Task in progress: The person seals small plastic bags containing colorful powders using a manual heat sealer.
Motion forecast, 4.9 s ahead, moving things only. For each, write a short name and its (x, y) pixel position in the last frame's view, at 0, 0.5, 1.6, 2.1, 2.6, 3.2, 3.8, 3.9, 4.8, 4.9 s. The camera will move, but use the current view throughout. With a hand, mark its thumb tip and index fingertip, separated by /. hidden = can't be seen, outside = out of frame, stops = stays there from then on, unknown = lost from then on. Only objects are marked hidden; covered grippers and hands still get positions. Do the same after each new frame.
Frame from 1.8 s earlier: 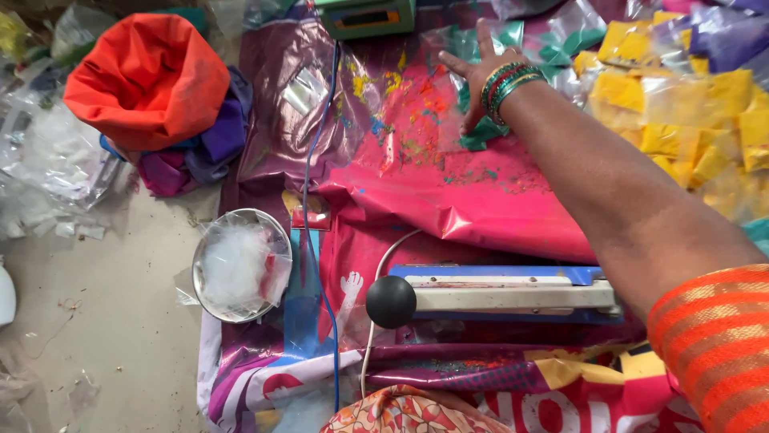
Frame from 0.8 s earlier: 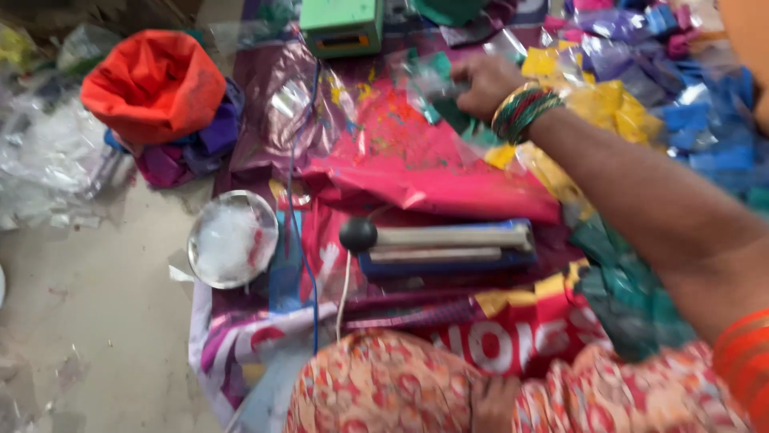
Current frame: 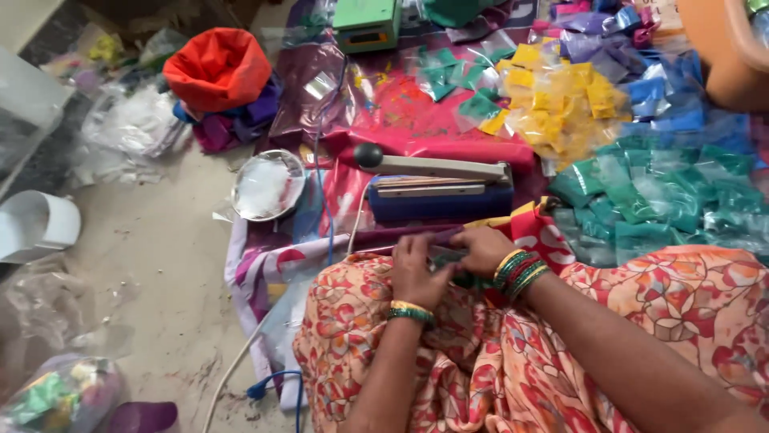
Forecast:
small green powder packet: hidden hidden (441, 241) (438, 244) (447, 246) (438, 228) (431, 208) (434, 205) (444, 202) (444, 199)
left hand: (459, 263)/(445, 244) (422, 236)/(418, 234) (427, 231)/(424, 222) (423, 224)/(424, 225) (432, 231)/(432, 230) (416, 215)/(414, 214) (404, 121)/(383, 105) (409, 121)/(383, 110) (414, 134)/(382, 141) (412, 131)/(381, 139)
right hand: (464, 262)/(454, 244) (454, 254)/(450, 235) (448, 237)/(446, 230) (452, 232)/(449, 232) (458, 233)/(457, 231) (447, 235)/(441, 231) (439, 210)/(436, 210) (441, 206)/(437, 205) (449, 194)/(448, 201) (449, 196)/(449, 201)

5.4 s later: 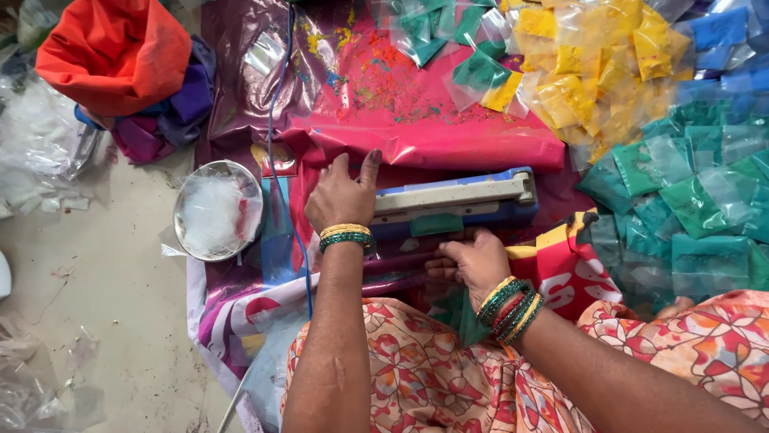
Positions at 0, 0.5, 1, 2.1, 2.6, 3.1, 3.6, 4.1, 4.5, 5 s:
heat sealer arm with black knob: (435, 196) (419, 211) stops
small green powder packet: (436, 223) (436, 223) (431, 230) (441, 255) (435, 267) (445, 265) (446, 258) (456, 263) stops
left hand: (378, 154)/(341, 158) (356, 161)/(322, 144) (393, 233)/(389, 237) (429, 253)/(428, 245) (412, 274)/(414, 271) (416, 277)/(416, 274) (423, 274)/(424, 272) (437, 275)/(440, 272) (430, 277)/(434, 276) (435, 281)/(438, 277)
right hand: (444, 245)/(448, 241) (443, 238)/(443, 235) (446, 229)/(440, 227) (448, 249)/(446, 247) (466, 260)/(464, 263) (459, 271)/(459, 266) (465, 276)/(460, 248) (474, 281)/(473, 250) (473, 279)/(477, 250) (475, 275)/(467, 250)

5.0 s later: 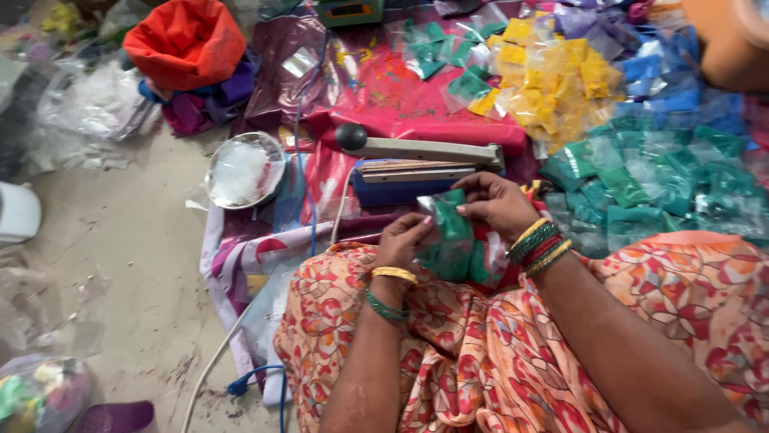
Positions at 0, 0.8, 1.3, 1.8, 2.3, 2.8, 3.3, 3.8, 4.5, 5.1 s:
small green powder packet: hidden hidden (456, 243) (459, 215) (447, 209) (446, 210) (452, 217) (441, 215) (436, 222) (429, 210)
left hand: (427, 220)/(430, 219) (447, 233)/(429, 237) (449, 236)/(437, 220) (474, 252)/(452, 191) (442, 215)/(449, 211) (422, 207)/(423, 203) (428, 210)/(427, 205) (411, 206)/(412, 203) (421, 211)/(418, 208) (420, 193)/(415, 197)
right hand: (462, 208)/(457, 188) (550, 151)/(584, 117) (484, 236)/(490, 212) (478, 187)/(472, 185) (466, 206)/(460, 190) (463, 205)/(462, 201) (465, 211)/(466, 207) (459, 204)/(460, 200) (452, 219)/(452, 214) (453, 201)/(454, 199)

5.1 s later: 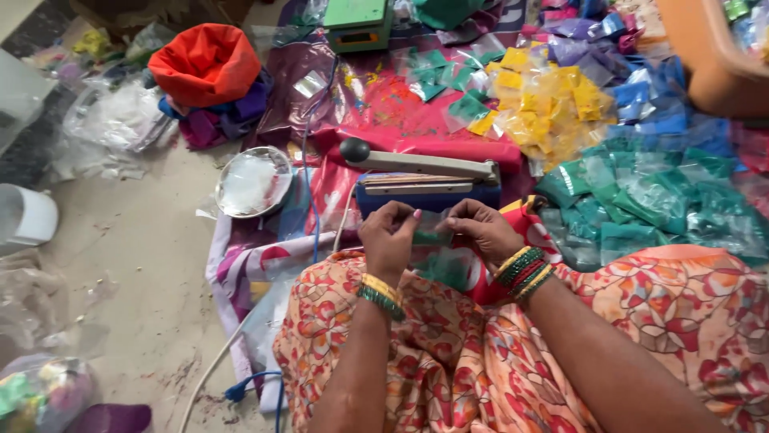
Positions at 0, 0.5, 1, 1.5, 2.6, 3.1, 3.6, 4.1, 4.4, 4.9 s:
heat sealer arm with black knob: (421, 164) (421, 164) (421, 164) (421, 164) (433, 163) (437, 154) (427, 161) stops
small green powder packet: (430, 230) (437, 227) (420, 214) (404, 221) (430, 192) (433, 193) (429, 196) (430, 199) (431, 199) (430, 218)
left hand: (421, 213)/(416, 217) (420, 211)/(416, 213) (404, 212)/(403, 213) (367, 166)/(337, 150) (397, 134)/(362, 129) (396, 131)/(368, 127) (347, 181)/(341, 177) (417, 200)/(414, 204) (420, 199)/(415, 197) (419, 216)/(417, 210)
right hand: (453, 221)/(454, 219) (455, 214)/(454, 213) (430, 228)/(422, 221) (414, 226)/(409, 224) (433, 196)/(431, 196) (433, 213)/(433, 204) (439, 197)/(435, 203) (446, 197)/(437, 197) (444, 197)/(439, 193) (436, 212)/(434, 210)

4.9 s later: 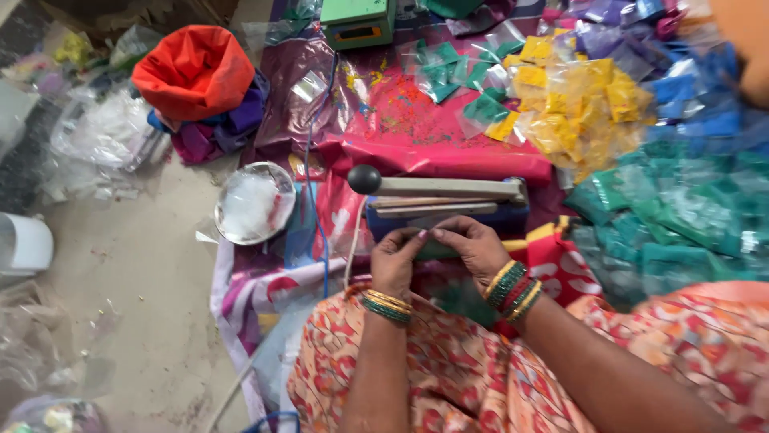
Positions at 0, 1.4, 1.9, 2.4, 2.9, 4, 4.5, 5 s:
small green powder packet: (435, 239) (445, 248) (449, 248) (456, 250) (450, 265) hidden hidden hidden
small green powder packet: hidden hidden hidden hidden hidden hidden (463, 278) (452, 256)
left hand: (422, 236)/(420, 228) (422, 251)/(423, 253) (430, 255)/(430, 258) (439, 264)/(440, 265) (428, 251)/(430, 250) (467, 284)/(445, 275) (453, 286)/(449, 269) (442, 254)/(441, 249)
right hand: (441, 233)/(439, 231) (461, 255)/(460, 252) (468, 244)/(470, 245) (473, 239)/(478, 241) (461, 257)/(459, 261) (495, 240)/(488, 231) (488, 276)/(480, 263) (471, 262)/(469, 246)

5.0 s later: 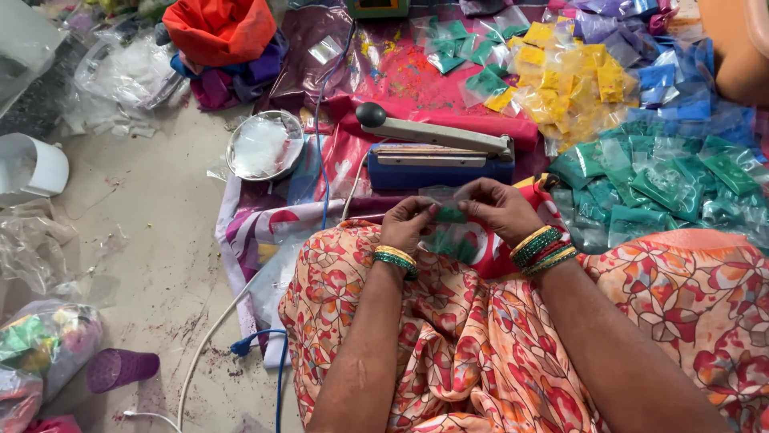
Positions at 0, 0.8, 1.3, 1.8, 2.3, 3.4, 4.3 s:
heat sealer arm with black knob: (435, 132) (435, 132) (435, 132) (435, 132) (441, 132) (453, 129) (442, 155)
small green powder packet: (445, 207) (458, 207) (437, 195) (415, 191) (427, 177) (436, 169) (435, 176)
left hand: (435, 208)/(435, 204) (448, 218)/(448, 205) (432, 198)/(431, 196) (375, 127)/(349, 106) (421, 102)/(389, 99) (414, 101)/(372, 80) (411, 181)/(407, 186)
right hand: (461, 207)/(461, 195) (468, 195)/(466, 195) (449, 208)/(447, 202) (427, 198)/(426, 200) (439, 177)/(437, 178) (446, 193)/(458, 185) (446, 177)/(442, 183)

